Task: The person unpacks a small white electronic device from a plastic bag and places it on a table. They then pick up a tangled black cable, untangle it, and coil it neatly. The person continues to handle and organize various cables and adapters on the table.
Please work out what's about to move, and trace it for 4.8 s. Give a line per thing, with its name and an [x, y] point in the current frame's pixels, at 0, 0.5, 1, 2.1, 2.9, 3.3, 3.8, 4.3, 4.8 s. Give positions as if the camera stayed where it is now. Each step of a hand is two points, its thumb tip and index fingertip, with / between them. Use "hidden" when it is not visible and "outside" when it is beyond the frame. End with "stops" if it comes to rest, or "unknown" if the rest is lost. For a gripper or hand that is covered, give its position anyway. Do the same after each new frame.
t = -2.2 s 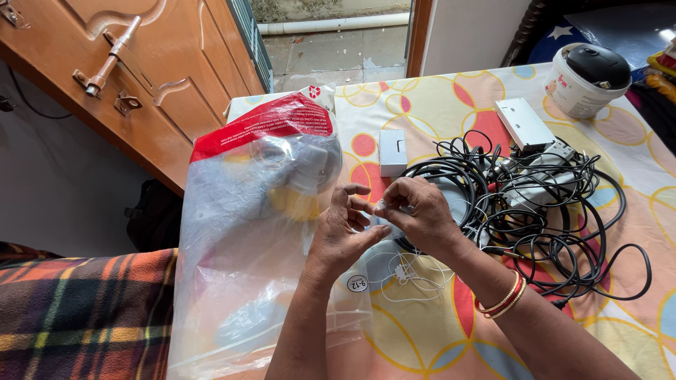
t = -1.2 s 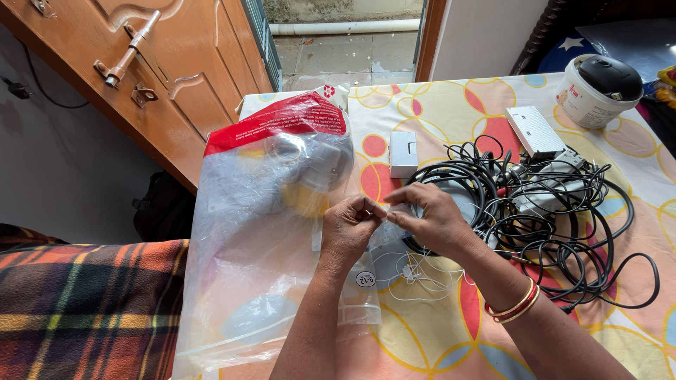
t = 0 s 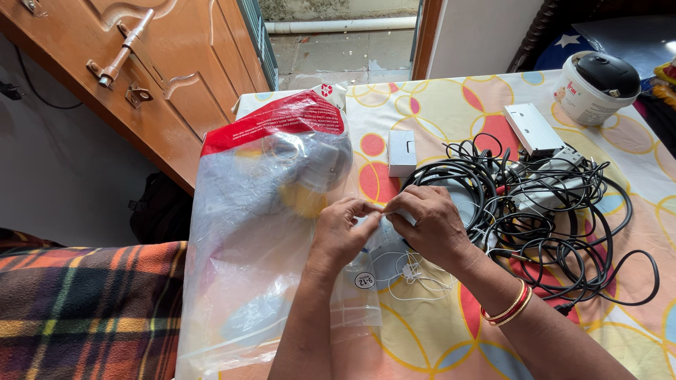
large clear plastic bag with red band: [277, 232] [277, 232] [277, 232] [277, 232] [277, 232] [277, 232] [282, 248] [319, 253] [336, 235]
small packet of blue and white parts: [384, 224] [385, 227] [399, 221] [383, 192] [399, 193] [400, 203] [344, 324] [404, 258] hidden
left hand: [377, 217]/[378, 208] [385, 222]/[384, 213] [388, 228]/[380, 219] [375, 207]/[369, 206] [395, 217]/[398, 213] [407, 296]/[407, 246] [275, 314]/[275, 290] [319, 235]/[327, 214] [390, 320]/[389, 318]
right hand: [390, 218]/[389, 212] [391, 225]/[393, 221] [394, 231]/[384, 214] [393, 208]/[409, 189] [405, 201]/[409, 181] [417, 208]/[411, 189] [362, 334]/[342, 292] [415, 271]/[436, 220] [359, 261]/[364, 252]

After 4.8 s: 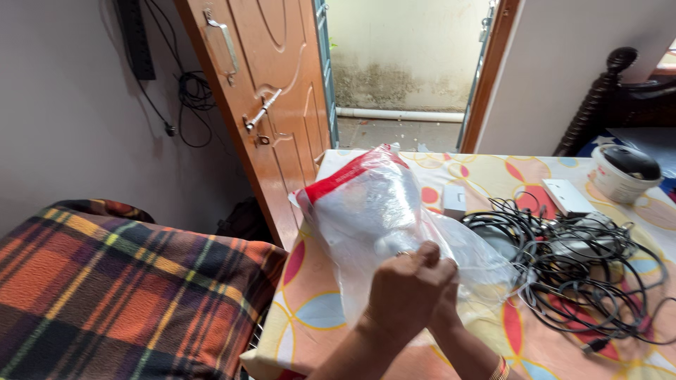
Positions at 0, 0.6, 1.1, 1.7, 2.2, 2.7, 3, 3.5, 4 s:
large clear plastic bag with red band: [396, 237] [400, 234] [397, 234] [389, 239] [372, 242] [362, 223] [364, 218] [370, 210] [370, 210]
small white cardboard box: [454, 201] [454, 201] [454, 201] [454, 201] [454, 201] [454, 201] [454, 201] [454, 201] [442, 188]
left hand: [443, 280]/[443, 275] [444, 259]/[441, 259] [449, 266]/[447, 265] [420, 261]/[415, 209] [327, 249]/[293, 241] [319, 217]/[314, 191] [318, 216]/[310, 189] [440, 203]/[444, 175] [454, 198]/[425, 184]
right hand: [407, 270]/[412, 264] [442, 260]/[442, 258] [369, 297]/[368, 295] [491, 342]/[485, 347] [412, 244]/[425, 195] [414, 243]/[410, 202] [407, 244]/[408, 204] [497, 202]/[493, 189] [488, 215]/[485, 207]

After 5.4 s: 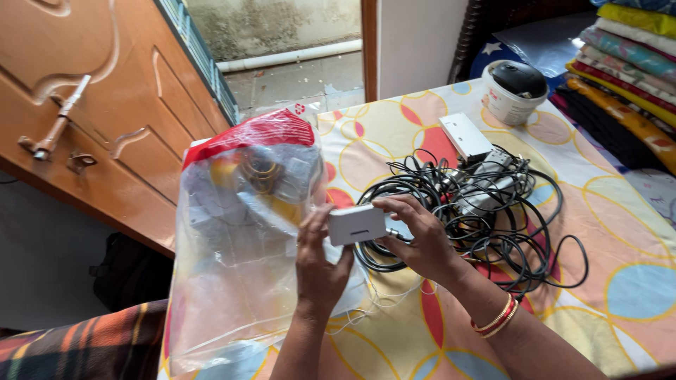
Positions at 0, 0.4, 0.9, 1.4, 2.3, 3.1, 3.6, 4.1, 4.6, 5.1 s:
large clear plastic bag with red band: [254, 237] [254, 237] [254, 237] [254, 237] [265, 244] [259, 248] [266, 247] [264, 243] [257, 238] [257, 238]
small white cardboard box: [356, 225] [356, 214] [366, 215] [384, 204] [381, 231] hidden hidden [206, 188] stops
white perforated metal power supply: [466, 137] [466, 137] [466, 137] [466, 137] [466, 137] [466, 137] [466, 137] [466, 137] [466, 137] [446, 128]
left hand: [353, 243]/[328, 204] [356, 241]/[323, 201] [344, 277]/[308, 229] [285, 343]/[261, 301] [270, 325]/[267, 311] [244, 277]/[243, 258] [263, 310]/[261, 300] [276, 332]/[281, 309] [431, 229]/[426, 200] [422, 222]/[417, 198]
right hand: [375, 240]/[374, 202] [367, 246]/[382, 205] [375, 248]/[392, 207] [395, 235]/[414, 201] [393, 259]/[410, 225] [258, 292]/[268, 266] [226, 257]/[218, 241] [370, 323]/[348, 282] [477, 129]/[513, 97] [440, 151]/[462, 126]

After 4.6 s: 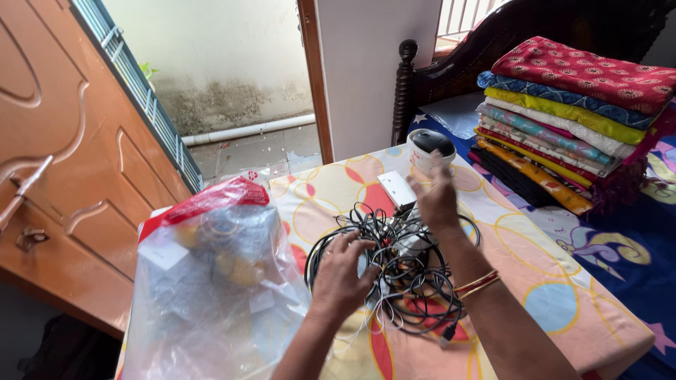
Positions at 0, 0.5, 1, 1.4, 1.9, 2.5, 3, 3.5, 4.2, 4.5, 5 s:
white perforated metal power supply: [397, 189] [390, 178] [337, 212] [284, 262] [298, 260] [288, 245] [293, 247] [297, 256] [304, 251] stops
left hand: [377, 268]/[370, 242] [372, 263]/[365, 241] [316, 239]/[309, 218] [285, 262]/[282, 252] [300, 283]/[296, 252] [304, 282]/[291, 246] [297, 282]/[295, 246] [301, 273]/[303, 258] [312, 275]/[299, 253] [310, 274]/[293, 249] [304, 271]/[297, 252]
right hand: [409, 179]/[435, 152] [388, 199]/[405, 176] [371, 216]/[357, 222] [323, 273]/[311, 266] [324, 285]/[316, 261] [327, 283]/[321, 257] [327, 284]/[322, 260] [325, 284]/[321, 261] [330, 275]/[323, 262] [330, 275]/[323, 262] [323, 282]/[323, 260]

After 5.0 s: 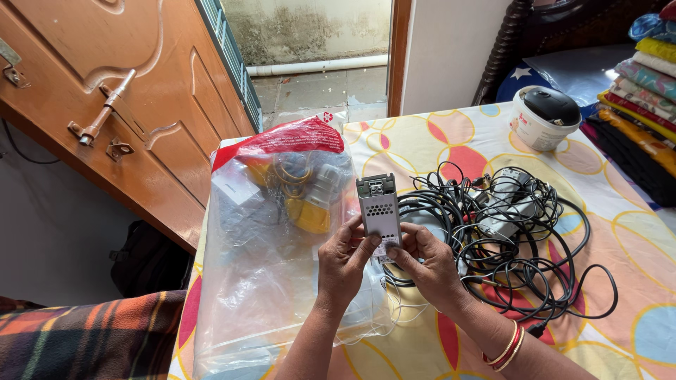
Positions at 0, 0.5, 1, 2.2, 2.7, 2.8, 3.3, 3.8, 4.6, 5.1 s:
left hand: [374, 237]/[367, 215] [386, 251]/[368, 212] [389, 249]/[368, 210] [371, 237]/[368, 211] [382, 247]/[375, 219] [381, 246]/[374, 219] [374, 240]/[370, 216] [383, 248]/[367, 209] [387, 248]/[367, 210] [383, 242]/[371, 212]
right hand: [392, 252]/[394, 228] [400, 243]/[396, 225] [400, 248]/[394, 230] [402, 241]/[397, 218] [397, 244]/[403, 221] [400, 243]/[403, 220] [409, 238]/[401, 218] [400, 245]/[398, 217] [403, 246]/[397, 222] [396, 250]/[397, 225]

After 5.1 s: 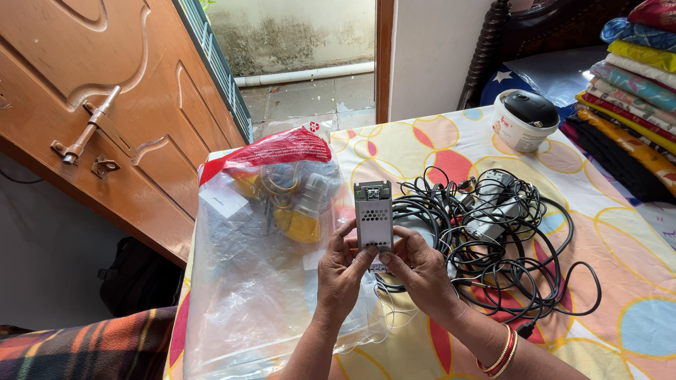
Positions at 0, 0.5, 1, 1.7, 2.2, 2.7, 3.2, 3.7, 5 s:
large clear plastic bag with red band: [269, 255] [269, 255] [269, 255] [269, 255] [269, 255] [269, 255] [269, 255] [287, 266] [296, 255]
white perforated metal power supply: [375, 224] [379, 223] [362, 214] [382, 222] [385, 225] [385, 221] [383, 230] [410, 263] hidden
left hand: [373, 249]/[359, 219] [364, 246]/[361, 219] [367, 246]/[360, 224] [382, 258]/[371, 229] [388, 260]/[377, 230] [384, 256]/[377, 235] [310, 359]/[303, 304] [272, 328]/[270, 324] [273, 339]/[270, 331]
right hand: [386, 256]/[386, 231] [391, 250]/[389, 229] [424, 229]/[439, 191] [394, 247]/[398, 212] [396, 248]/[399, 214] [393, 263]/[402, 215] [413, 242]/[408, 221] [452, 273]/[439, 251] [272, 280]/[275, 257]

